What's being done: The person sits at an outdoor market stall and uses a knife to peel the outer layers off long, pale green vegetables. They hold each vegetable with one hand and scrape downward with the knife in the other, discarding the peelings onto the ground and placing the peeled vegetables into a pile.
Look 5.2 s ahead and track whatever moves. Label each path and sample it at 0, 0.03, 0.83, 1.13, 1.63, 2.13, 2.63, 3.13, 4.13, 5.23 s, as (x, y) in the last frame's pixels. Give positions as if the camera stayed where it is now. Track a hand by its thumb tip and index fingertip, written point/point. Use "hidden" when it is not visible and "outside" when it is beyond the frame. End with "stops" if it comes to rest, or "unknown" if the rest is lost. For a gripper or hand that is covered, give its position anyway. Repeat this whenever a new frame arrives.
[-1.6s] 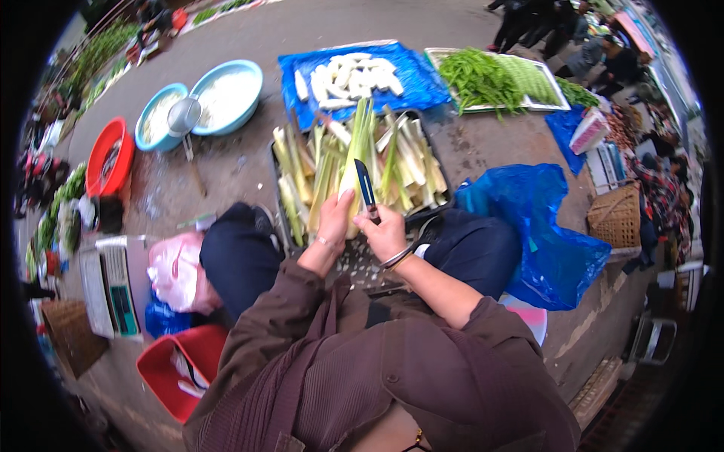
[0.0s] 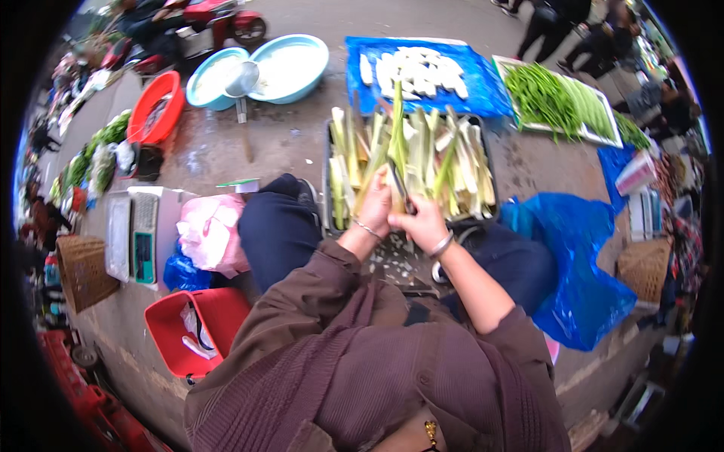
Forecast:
pale green bamboo shoot: (397, 147) (393, 151) (387, 158) (379, 149) (371, 145) (384, 158) (387, 154) (396, 153) (387, 158) (386, 154)
black-handled knife: (400, 186) (394, 190) (435, 189) (412, 168) (419, 172) (440, 181) (452, 158) (397, 166) (459, 154) (389, 175)
left hand: (397, 182)/(396, 168) (394, 180)/(391, 167) (377, 163)/(392, 166) (380, 163)/(383, 157) (383, 169)/(371, 154) (374, 163)/(394, 167) (371, 160)/(398, 159) (379, 165)/(401, 172) (369, 159)/(396, 167) (368, 160)/(393, 165)
right hand: (392, 218)/(398, 212) (388, 222)/(394, 215) (428, 182)/(423, 179) (391, 193)/(400, 186) (402, 191)/(404, 191) (412, 189)/(408, 190) (440, 174)/(451, 162) (406, 178)/(413, 185) (441, 172)/(453, 167) (399, 189)/(407, 190)

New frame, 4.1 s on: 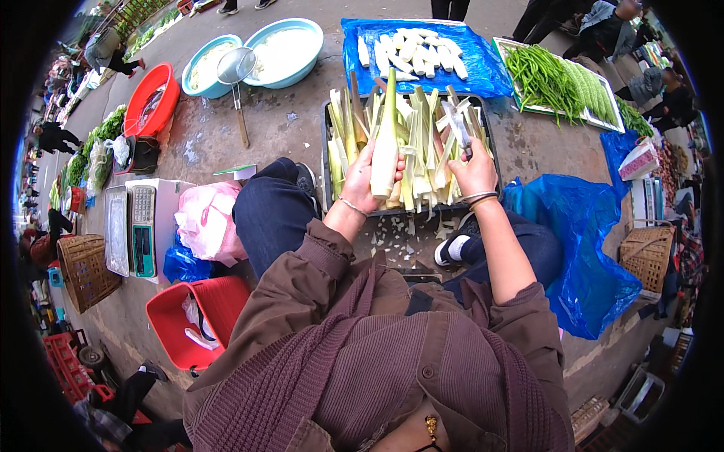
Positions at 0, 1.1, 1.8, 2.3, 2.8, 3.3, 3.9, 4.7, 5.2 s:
pale green bamboo shoot: (386, 138) (385, 135) (384, 133) (392, 135) (393, 135) (395, 137) (374, 132) (409, 108) (413, 109)
black-handled knife: (460, 133) (388, 156) (401, 154) (391, 163) (394, 156) (388, 168) (430, 138) (411, 129) (399, 139)
left hand: (368, 140)/(395, 148) (366, 141)/(392, 145) (369, 139)/(392, 145) (372, 141)/(400, 144) (373, 142)/(396, 146) (381, 140)/(396, 143) (356, 135)/(384, 138) (391, 110)/(409, 116) (397, 106)/(418, 112)
right hand: (442, 153)/(455, 147) (399, 170)/(407, 171) (402, 172)/(402, 179) (395, 177)/(405, 168) (396, 172)/(404, 180) (394, 179)/(411, 183) (426, 159)/(427, 169) (416, 141)/(425, 154) (413, 147)/(422, 153)

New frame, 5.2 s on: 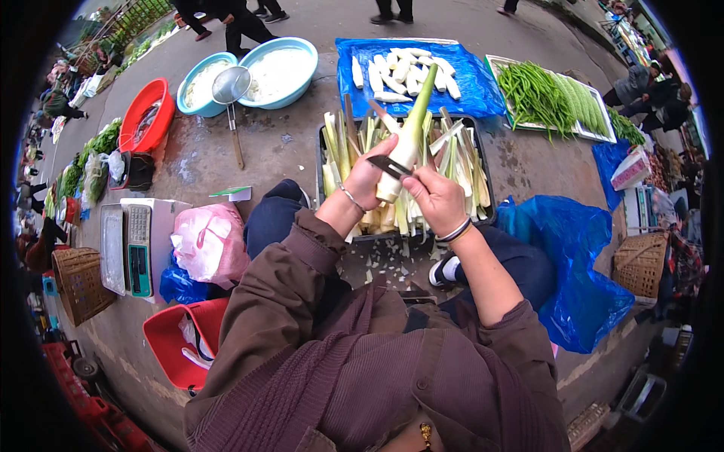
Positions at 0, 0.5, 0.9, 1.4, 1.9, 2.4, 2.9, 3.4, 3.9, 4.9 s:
pale green bamboo shoot: (408, 138) (415, 132) (410, 131) (412, 128) (439, 125) (443, 130) (434, 140) (444, 150) (441, 174) (328, 236)
black-handled knife: (395, 169) (411, 150) (397, 172) (479, 156) (453, 162) (448, 129) (462, 133) (446, 161) (454, 189) (461, 148)
left hand: (392, 135)/(413, 141) (399, 129)/(419, 134) (393, 128)/(416, 134) (391, 129)/(424, 134) (436, 182)/(420, 164) (432, 186)/(413, 164) (434, 183)/(433, 178) (433, 208)/(411, 174) (437, 230)/(427, 216) (320, 291)/(334, 276)
right hand: (409, 178)/(417, 182) (416, 166)/(427, 174) (401, 187)/(412, 193) (453, 152)/(451, 148) (435, 142)/(433, 142) (437, 153)/(431, 151) (444, 152)/(440, 151) (427, 169)/(430, 166) (442, 199)/(438, 192) (484, 177)/(490, 180)

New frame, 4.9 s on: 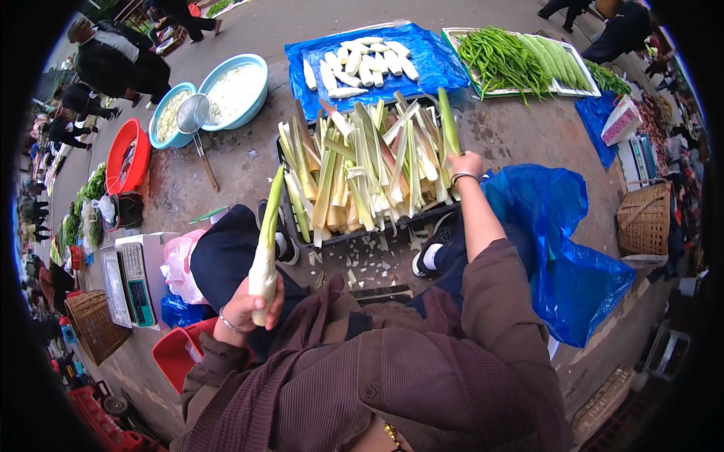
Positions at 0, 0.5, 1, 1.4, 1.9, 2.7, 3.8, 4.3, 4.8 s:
pale green bamboo shoot: (266, 251) (288, 196) (287, 197) (271, 196) (323, 191) (350, 189) (335, 229) (330, 201) (325, 228)
black-handled knife: (412, 132) (415, 115) (332, 121) (337, 132) (350, 155) (372, 159) (411, 145) (368, 154) (377, 159)
pink-tipped husk piece: (338, 120) (338, 120) (333, 108) (308, 152) (303, 176) stops
left hand: (261, 304)/(282, 288) (299, 225)/(303, 226) (307, 220)/(302, 221) (291, 212)/(291, 214) (328, 222)/(338, 219) (361, 232)/(344, 212) (333, 243)/(356, 231) (338, 228)/(316, 207) (315, 226)/(350, 225)
right hand: (449, 156)/(458, 158) (410, 131)/(413, 128) (343, 127)/(347, 127) (311, 177)/(318, 170) (325, 165)/(320, 165) (356, 181)/(348, 175) (386, 158)/(398, 162) (335, 173)/(346, 180) (357, 160)/(359, 165)

